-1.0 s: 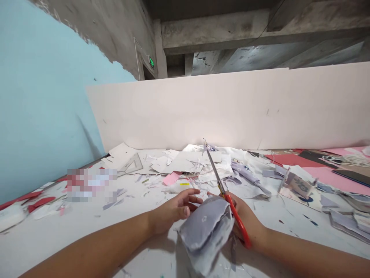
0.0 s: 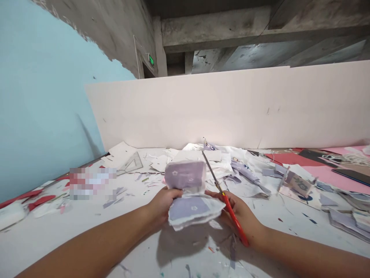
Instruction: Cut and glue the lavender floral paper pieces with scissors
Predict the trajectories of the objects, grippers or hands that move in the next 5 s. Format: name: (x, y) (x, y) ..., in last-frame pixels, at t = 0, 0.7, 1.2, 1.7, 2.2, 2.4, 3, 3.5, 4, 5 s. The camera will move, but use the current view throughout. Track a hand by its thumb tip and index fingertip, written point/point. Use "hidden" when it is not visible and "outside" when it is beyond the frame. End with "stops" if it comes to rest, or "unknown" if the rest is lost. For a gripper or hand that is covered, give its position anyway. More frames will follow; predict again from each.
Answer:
scissors with red and yellow handles: (224, 196) (227, 189) (228, 189) (222, 193) (238, 188) (245, 188) (242, 186) (240, 186) (239, 186) (236, 189)
large folded lavender floral paper with white edges: (191, 196) (197, 211) (201, 211) (200, 225) (200, 203) (210, 180) (199, 187) (199, 187) (198, 188) (208, 191)
right hand: (212, 209)/(216, 205) (214, 203)/(221, 198) (213, 198)/(226, 201) (212, 209)/(226, 207) (220, 187)/(225, 195) (223, 185)/(227, 191) (221, 190)/(226, 193) (220, 193)/(237, 199) (220, 193)/(233, 197) (217, 200)/(217, 199)

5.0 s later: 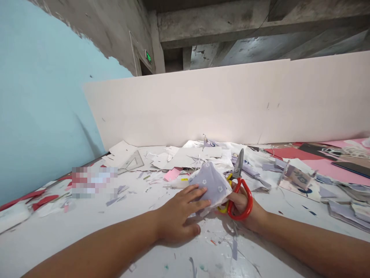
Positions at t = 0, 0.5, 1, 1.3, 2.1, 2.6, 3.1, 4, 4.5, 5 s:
scissors with red and yellow handles: (238, 183) (237, 182) (231, 184) (232, 183) (233, 185) (232, 182) (235, 183) (231, 184) (236, 176) (254, 181)
large folded lavender floral paper with white edges: (209, 186) (208, 185) (202, 188) (203, 188) (200, 183) (197, 178) (203, 180) (202, 180) (206, 185) (190, 139)
left hand: (199, 231)/(212, 202) (198, 210)/(196, 179) (189, 189)/(187, 189) (193, 191)/(191, 189) (190, 185)/(191, 191) (195, 189)/(194, 197) (199, 191)/(194, 196) (200, 191)/(198, 197) (201, 190)/(201, 199) (192, 153)/(191, 158)
right hand: (218, 194)/(218, 194) (223, 196)/(226, 197) (222, 183)/(221, 199) (217, 194)/(218, 196) (217, 192)/(218, 194) (216, 192)/(220, 192) (219, 194)/(222, 198) (216, 197)/(220, 203) (227, 185)/(227, 187) (256, 184)/(244, 191)

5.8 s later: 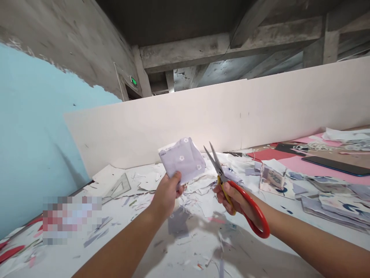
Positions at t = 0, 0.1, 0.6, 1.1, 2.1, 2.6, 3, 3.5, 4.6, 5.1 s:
scissors with red and yellow handles: (227, 184) (228, 178) (227, 162) (228, 163) (219, 173) (230, 162) (232, 164) (226, 167) (223, 170) (228, 167)
large folded lavender floral paper with white edges: (182, 161) (187, 167) (198, 176) (206, 185) (184, 176) (192, 161) (191, 158) (197, 164) (201, 172) (202, 169)
left hand: (180, 171)/(180, 177) (185, 176)/(188, 181) (181, 172)/(178, 163) (190, 170)/(191, 171) (159, 149)/(151, 148) (168, 156)/(175, 159) (168, 160)/(167, 160) (188, 172)/(188, 162) (200, 194)/(187, 155) (197, 187)/(192, 158)
right hand: (222, 182)/(218, 193) (217, 181)/(216, 187) (212, 170)/(215, 171) (213, 170)/(215, 172) (208, 184)/(209, 181) (210, 174)/(211, 166) (214, 174)/(218, 169) (208, 178)/(206, 173) (209, 180)/(213, 182) (211, 177)/(213, 174)

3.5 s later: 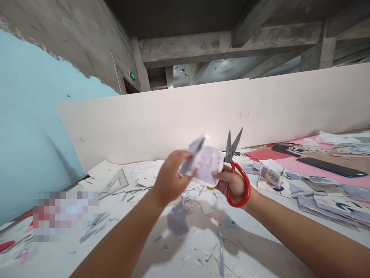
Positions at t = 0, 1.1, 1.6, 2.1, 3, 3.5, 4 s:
large folded lavender floral paper with white edges: (202, 161) (204, 169) (206, 166) (205, 166) (204, 168) (202, 172) (203, 192)
left hand: (194, 169)/(193, 158) (203, 191)/(190, 151) (201, 184)/(196, 155) (200, 179)/(195, 160) (190, 166)/(186, 163) (191, 173)/(186, 152) (194, 178)/(190, 177)
right hand: (213, 175)/(210, 170) (212, 177)/(217, 179) (215, 174)/(216, 171) (215, 172)/(217, 173) (216, 173)/(221, 170) (214, 173)/(219, 170) (213, 177)/(213, 176)

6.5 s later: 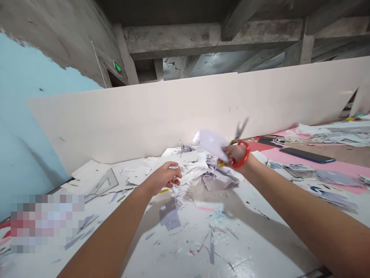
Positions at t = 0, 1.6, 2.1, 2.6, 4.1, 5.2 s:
scissors with red and yellow handles: (236, 144) hidden hidden (247, 142) (253, 164) (227, 163)
large folded lavender floral paper with white edges: (212, 144) (222, 153) stops
small lavender floral paper piece: hidden hidden hidden (211, 162) (208, 159) (186, 152)
left hand: (181, 170)/(178, 166) (213, 209)/(219, 200) (214, 208)/(220, 205) (205, 177)/(198, 161) (205, 159)/(199, 157) (183, 154)/(179, 151)

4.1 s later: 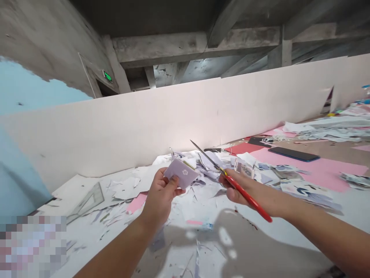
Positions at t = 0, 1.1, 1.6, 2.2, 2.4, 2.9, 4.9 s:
scissors with red and yellow handles: (227, 176) (198, 179) (200, 178) (203, 176) (203, 178) (202, 179) hidden
small lavender floral paper piece: (182, 173) (151, 170) (160, 171) (180, 194) (181, 195) (179, 195) (160, 177)
left hand: (177, 174)/(173, 171) (147, 173)/(145, 170) (152, 174)/(151, 170) (169, 191)/(167, 185) (168, 190)/(168, 184) (169, 199)/(176, 184) (162, 182)/(164, 175)
right hand: (223, 193)/(231, 190) (193, 196)/(210, 188) (191, 193)/(205, 196) (191, 183)/(195, 192) (191, 187)/(191, 194) (189, 183)/(187, 190) unknown

